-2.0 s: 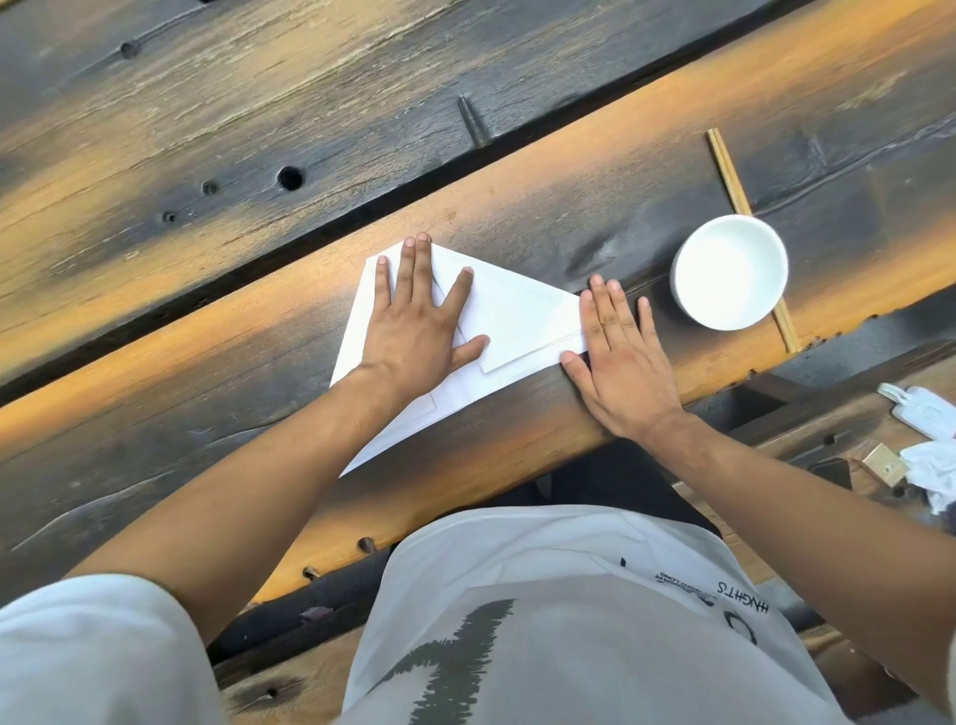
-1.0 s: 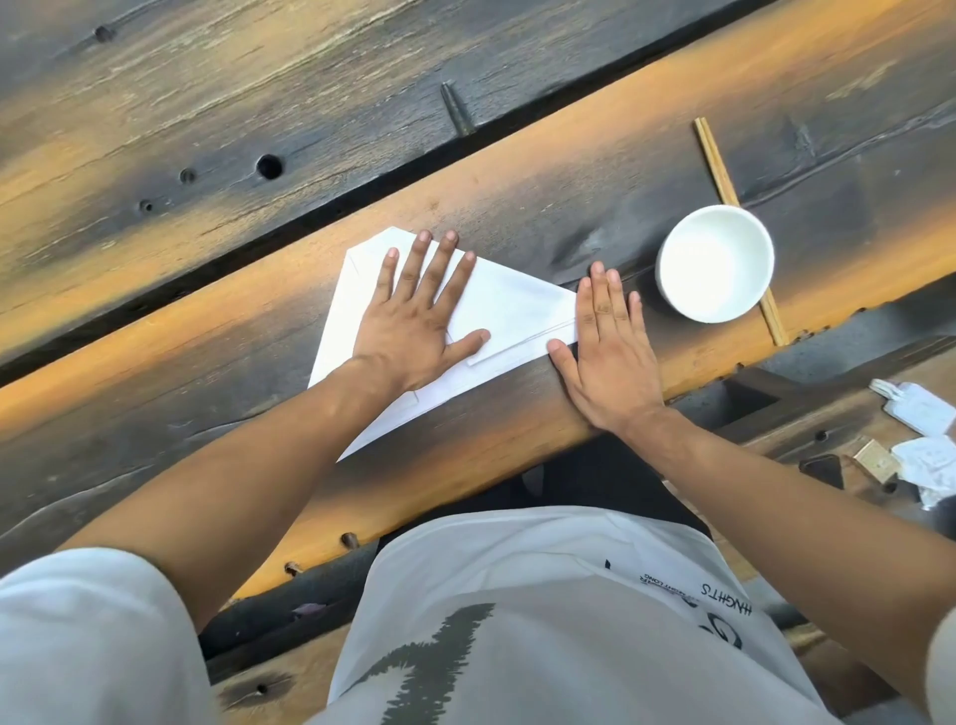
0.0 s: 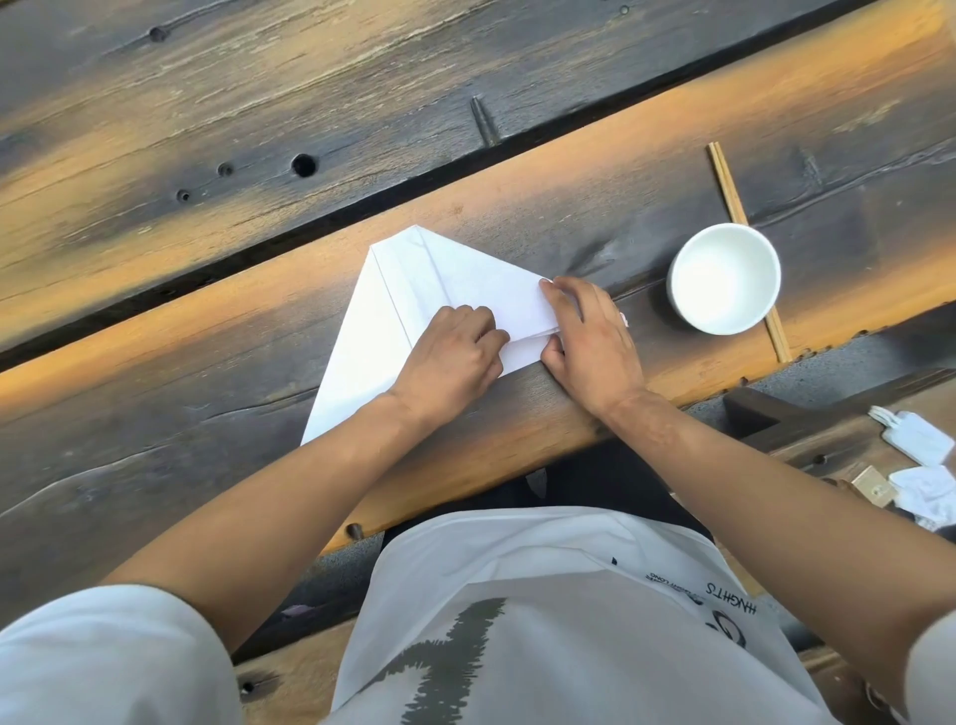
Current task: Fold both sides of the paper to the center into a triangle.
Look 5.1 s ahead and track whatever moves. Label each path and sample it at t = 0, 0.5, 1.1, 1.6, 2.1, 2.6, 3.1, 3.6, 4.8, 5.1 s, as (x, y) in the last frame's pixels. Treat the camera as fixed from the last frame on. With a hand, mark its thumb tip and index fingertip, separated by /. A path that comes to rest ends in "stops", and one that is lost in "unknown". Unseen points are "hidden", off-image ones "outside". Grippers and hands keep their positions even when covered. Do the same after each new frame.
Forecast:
left hand: (490, 344)/(488, 342) (486, 369)/(485, 361) (489, 372)/(487, 366) (488, 372)/(485, 374) (486, 374)/(485, 369) (482, 376)/(481, 372) (481, 377)/(484, 365) (472, 295)/(446, 238) (493, 304)/(482, 233) (495, 308)/(485, 242)
right hand: (560, 342)/(555, 286) (568, 327)/(557, 288) (615, 326)/(589, 292) (622, 321)/(605, 297) (613, 311)/(598, 299) (614, 315)/(600, 299) (505, 316)/(501, 272) (498, 317)/(506, 268) (532, 337)/(576, 284) (529, 341)/(569, 286)

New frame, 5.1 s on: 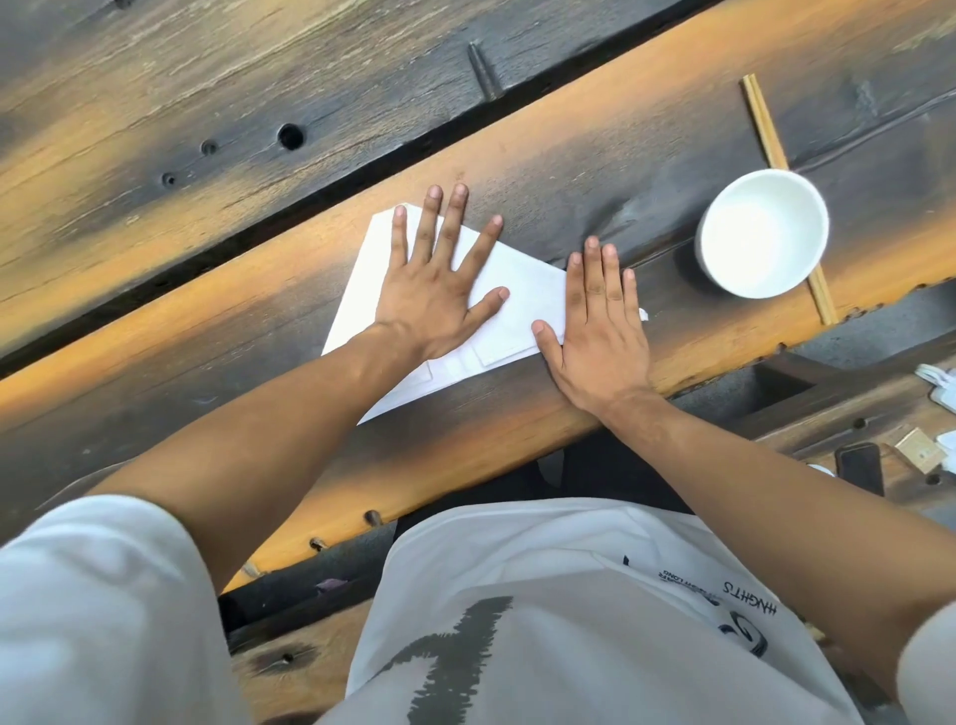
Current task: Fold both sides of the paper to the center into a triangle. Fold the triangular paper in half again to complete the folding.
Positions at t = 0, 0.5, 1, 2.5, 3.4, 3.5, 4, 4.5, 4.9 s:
white folded paper: (448, 311) (446, 313) (450, 310) (437, 310) (440, 261) (444, 258) (451, 258) (457, 270) (456, 278)
left hand: (505, 283)/(491, 210) (480, 263)/(454, 193) (503, 278)/(487, 210) (354, 347)/(348, 356) (445, 315)/(426, 312) (437, 315)/(428, 320) (343, 229)/(359, 253) (347, 238)/(352, 252) (349, 252)/(337, 254)
right hand: (543, 316)/(585, 253) (519, 311)/(553, 241) (517, 307)/(547, 238) (563, 249)/(558, 243) (476, 229)/(457, 214) (477, 260)/(459, 244) (487, 341)/(470, 327) (498, 365)/(478, 345) (493, 374)/(471, 344)

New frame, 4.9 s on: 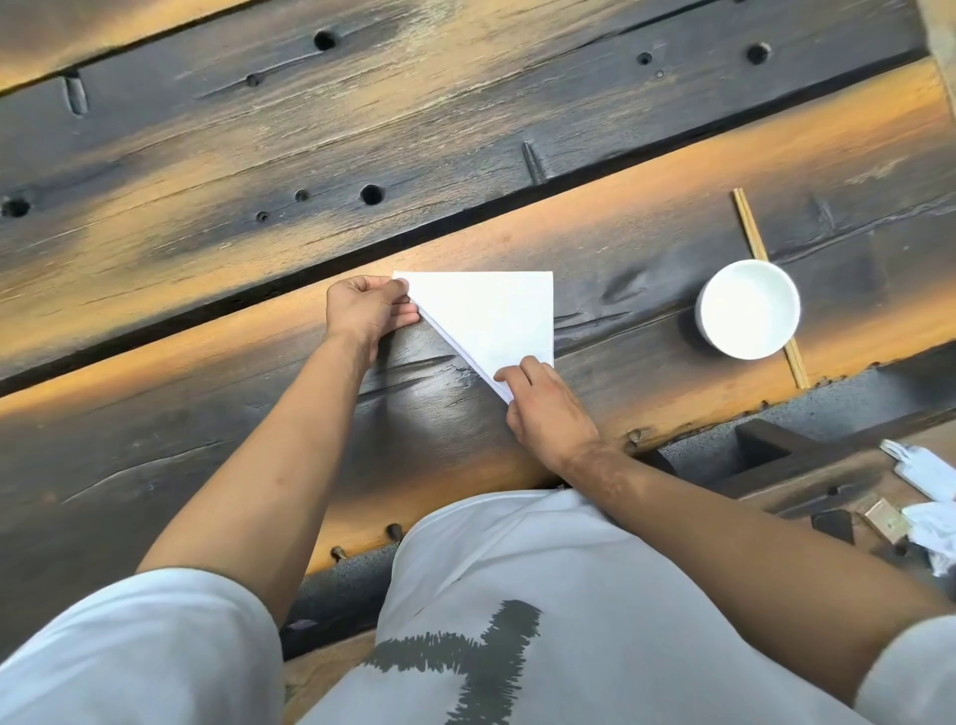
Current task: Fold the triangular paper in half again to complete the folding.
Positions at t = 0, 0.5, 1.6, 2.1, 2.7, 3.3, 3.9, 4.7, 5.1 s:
left hand: (408, 290)/(397, 291) (388, 328)/(366, 323) (480, 358)/(478, 354) (477, 360)/(472, 361) (475, 372)/(475, 369) (475, 374)/(479, 369) (426, 378)/(425, 358) (420, 393)/(427, 358) (424, 384)/(429, 357)
right hand: (520, 404)/(503, 377) (545, 382)/(532, 356) (592, 353)/(585, 325) (598, 366)/(592, 343) (596, 377)/(593, 360) (534, 348)/(544, 347) (536, 352)/(548, 348) (477, 278)/(472, 285) (491, 262)/(482, 268)

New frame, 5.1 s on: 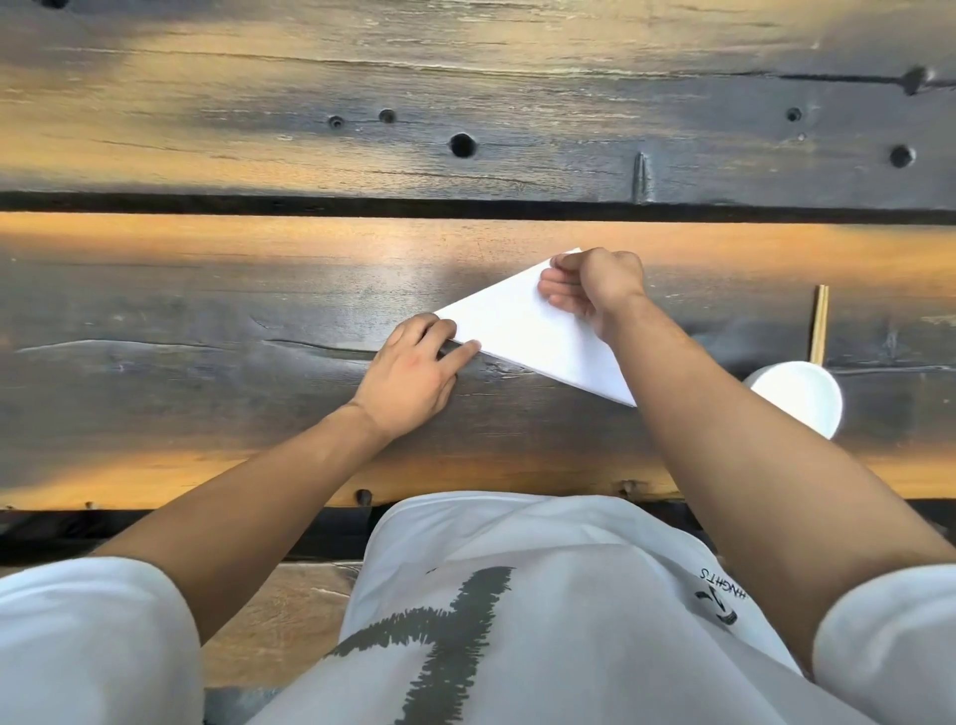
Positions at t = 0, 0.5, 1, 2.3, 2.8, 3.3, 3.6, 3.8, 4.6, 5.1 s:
white folded paper: (541, 326) (552, 319) (550, 316) (552, 319) (526, 324) (533, 325) (547, 331) (546, 332) (552, 337) (579, 349)
left hand: (446, 365)/(461, 339) (481, 351)/(475, 317) (503, 348)/(499, 303) (505, 341)/(495, 276) (518, 324)/(502, 264) (485, 334)/(455, 275) (533, 329)/(518, 266) (546, 338)/(544, 276) (507, 384)/(523, 356) (523, 401)/(556, 375)
right hand: (561, 268)/(550, 270) (575, 258)/(559, 265) (547, 288)/(546, 272) (580, 352)/(623, 299) (532, 301)/(550, 243) (565, 322)/(590, 264) (580, 351)/(608, 299) (577, 362)/(604, 310) (606, 418)/(618, 388) (639, 372)/(672, 338)

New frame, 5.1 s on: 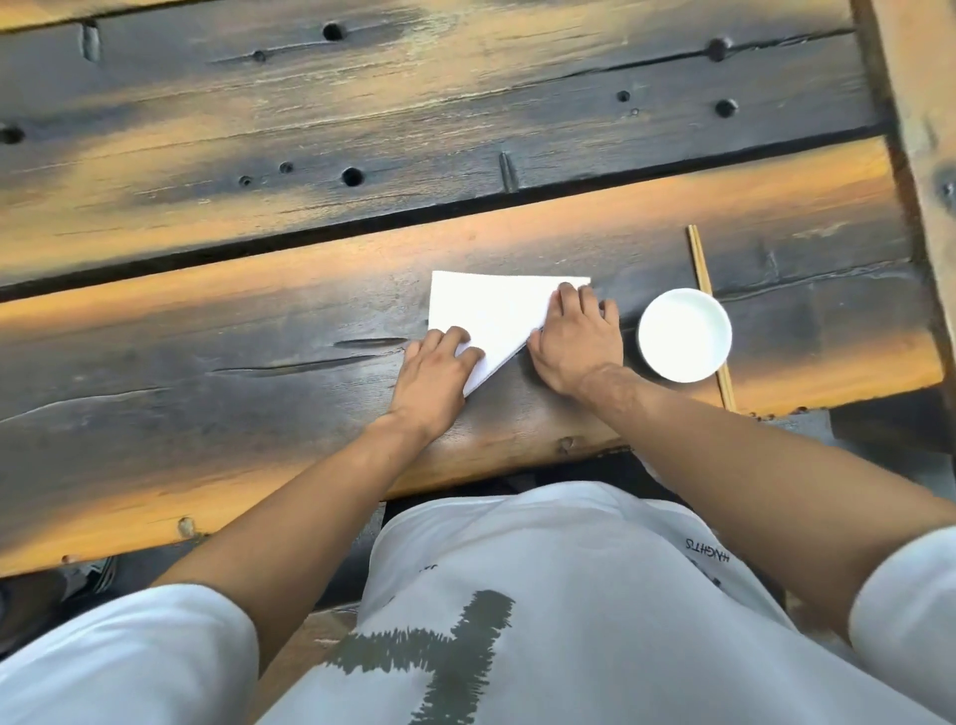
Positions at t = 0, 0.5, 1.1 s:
white folded paper: (485, 321) (530, 323) (553, 330)
left hand: (446, 380)/(473, 351) (557, 396)/(553, 351) (601, 400)/(581, 356)
right hand: (540, 329)/(567, 295) (581, 302)/(569, 254) (590, 291)/(569, 248)

